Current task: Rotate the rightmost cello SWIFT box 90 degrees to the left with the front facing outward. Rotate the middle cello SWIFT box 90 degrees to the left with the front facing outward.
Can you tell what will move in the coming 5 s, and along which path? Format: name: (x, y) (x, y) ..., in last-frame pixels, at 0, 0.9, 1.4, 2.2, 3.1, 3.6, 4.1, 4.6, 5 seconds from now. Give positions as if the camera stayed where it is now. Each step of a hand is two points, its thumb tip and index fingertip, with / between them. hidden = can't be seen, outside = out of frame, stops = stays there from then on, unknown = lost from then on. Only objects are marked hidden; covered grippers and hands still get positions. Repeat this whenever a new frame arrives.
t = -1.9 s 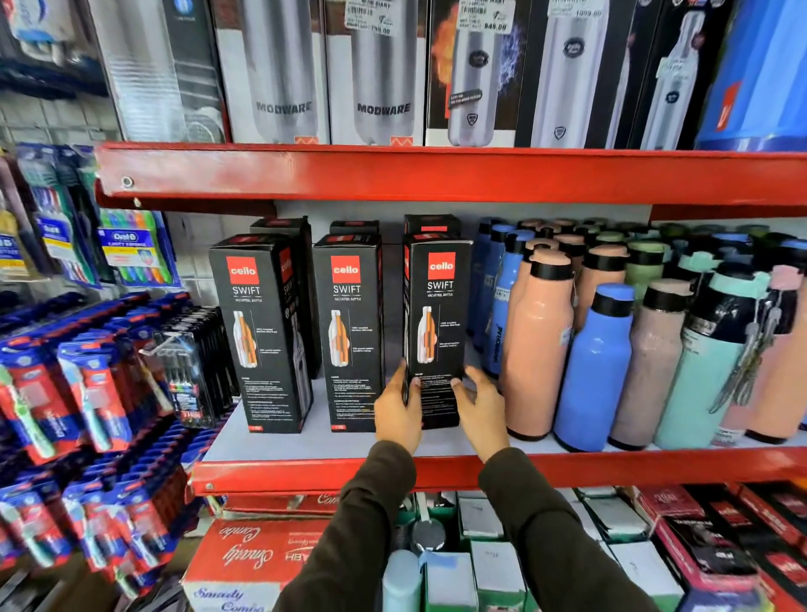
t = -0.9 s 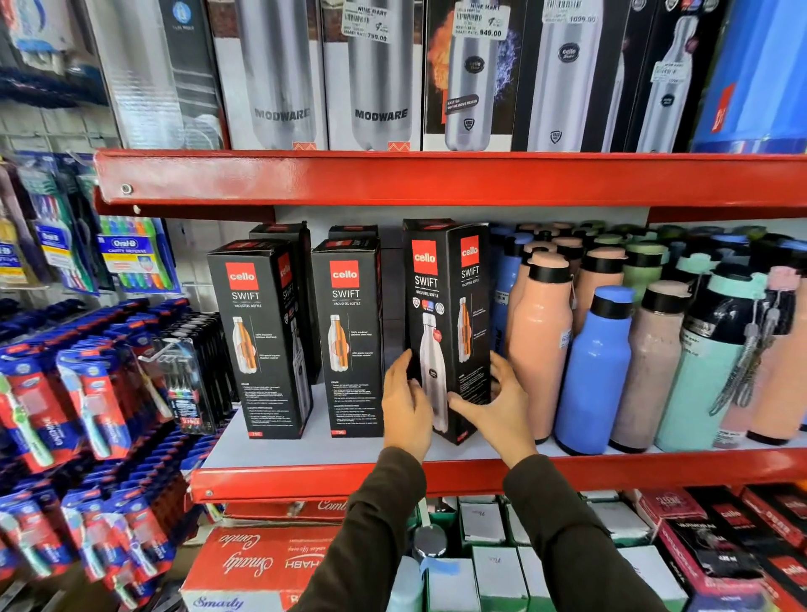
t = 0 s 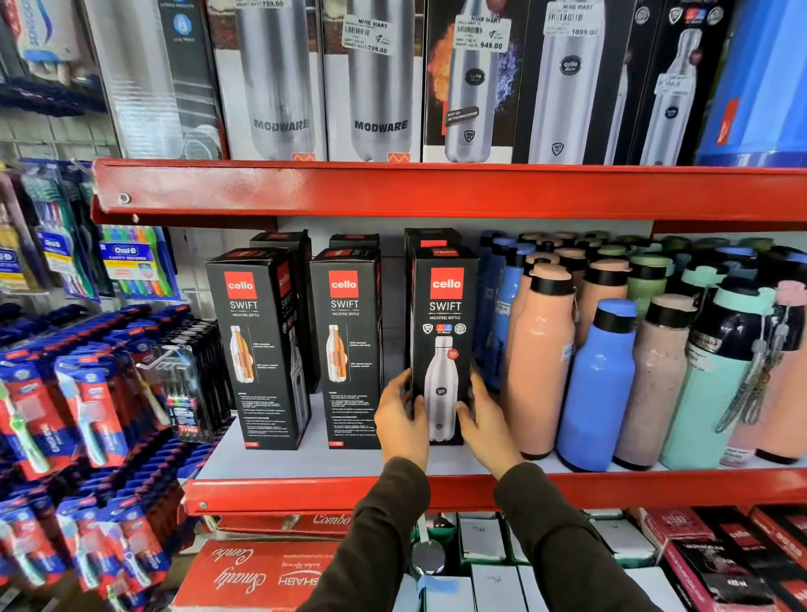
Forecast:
black cello SWIFT box: (349, 352) (349, 352) (349, 352) (355, 333) (345, 336) (351, 347) stops
left hand: (419, 400)/(408, 372) (411, 398)/(403, 371) (331, 398)/(314, 366) (303, 377)/(326, 367) (318, 395)/(318, 377) (320, 406)/(319, 387) (324, 406)/(320, 388) (322, 410)/(312, 385) (239, 396)/(228, 369)
right hand: (460, 406)/(465, 361) (465, 408)/(469, 386) (385, 403)/(393, 373) (334, 400)/(365, 373) (356, 403)/(384, 354) (365, 405)/(378, 361) (369, 404)/(382, 368) (370, 416)/(375, 393) (303, 405)/(299, 378)

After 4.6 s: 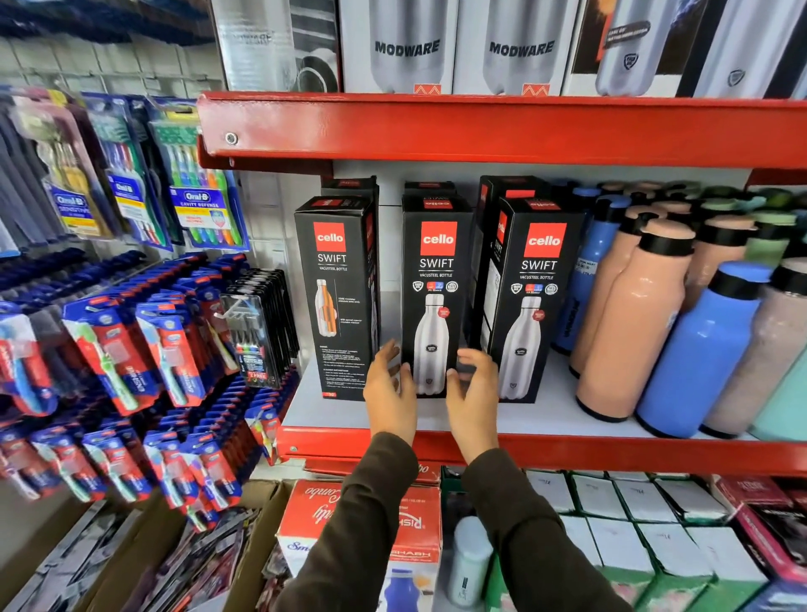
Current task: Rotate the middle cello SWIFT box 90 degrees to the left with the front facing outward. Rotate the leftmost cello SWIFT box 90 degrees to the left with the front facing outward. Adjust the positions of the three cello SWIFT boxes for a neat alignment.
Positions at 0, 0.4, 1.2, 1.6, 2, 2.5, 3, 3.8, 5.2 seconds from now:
black cello SWIFT box: (338, 304) (338, 304) (354, 291) (337, 292) (326, 294) (339, 300) (340, 300) (329, 319) (327, 324)
left hand: (405, 366)/(393, 341) (331, 351)/(319, 323) (300, 329)/(320, 322) (297, 334)/(312, 324) (303, 347)/(311, 330) (314, 352)/(316, 331) (316, 346)/(318, 335) (303, 378)/(301, 366) (402, 350)/(396, 337)
right hand: (452, 374)/(457, 352) (392, 361)/(388, 335) (338, 355)/(366, 320) (322, 353)/(359, 319) (334, 348)/(372, 299) (358, 351)/(372, 309) (360, 344)/(369, 323) (354, 378)/(364, 355) (453, 353)/(458, 343)

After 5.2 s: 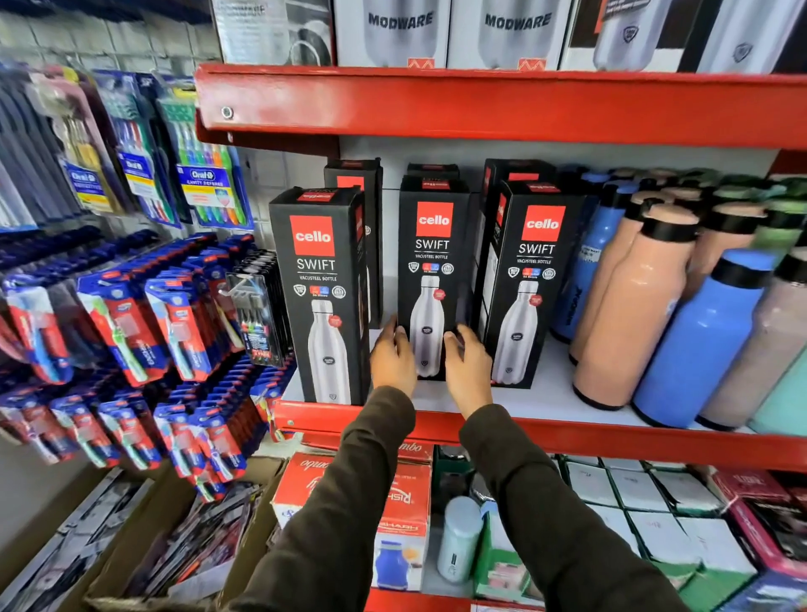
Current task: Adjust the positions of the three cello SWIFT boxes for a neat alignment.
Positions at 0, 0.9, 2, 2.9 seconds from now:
black cello SWIFT box: (431, 284) (426, 299) (409, 305) (409, 305)
left hand: (398, 331)/(394, 318) (390, 364)/(381, 348) (494, 359)/(478, 329) (491, 364)/(487, 362)
right hand: (449, 335)/(455, 327) (449, 368)/(452, 353) (530, 351)/(549, 329) (542, 369)/(542, 353)

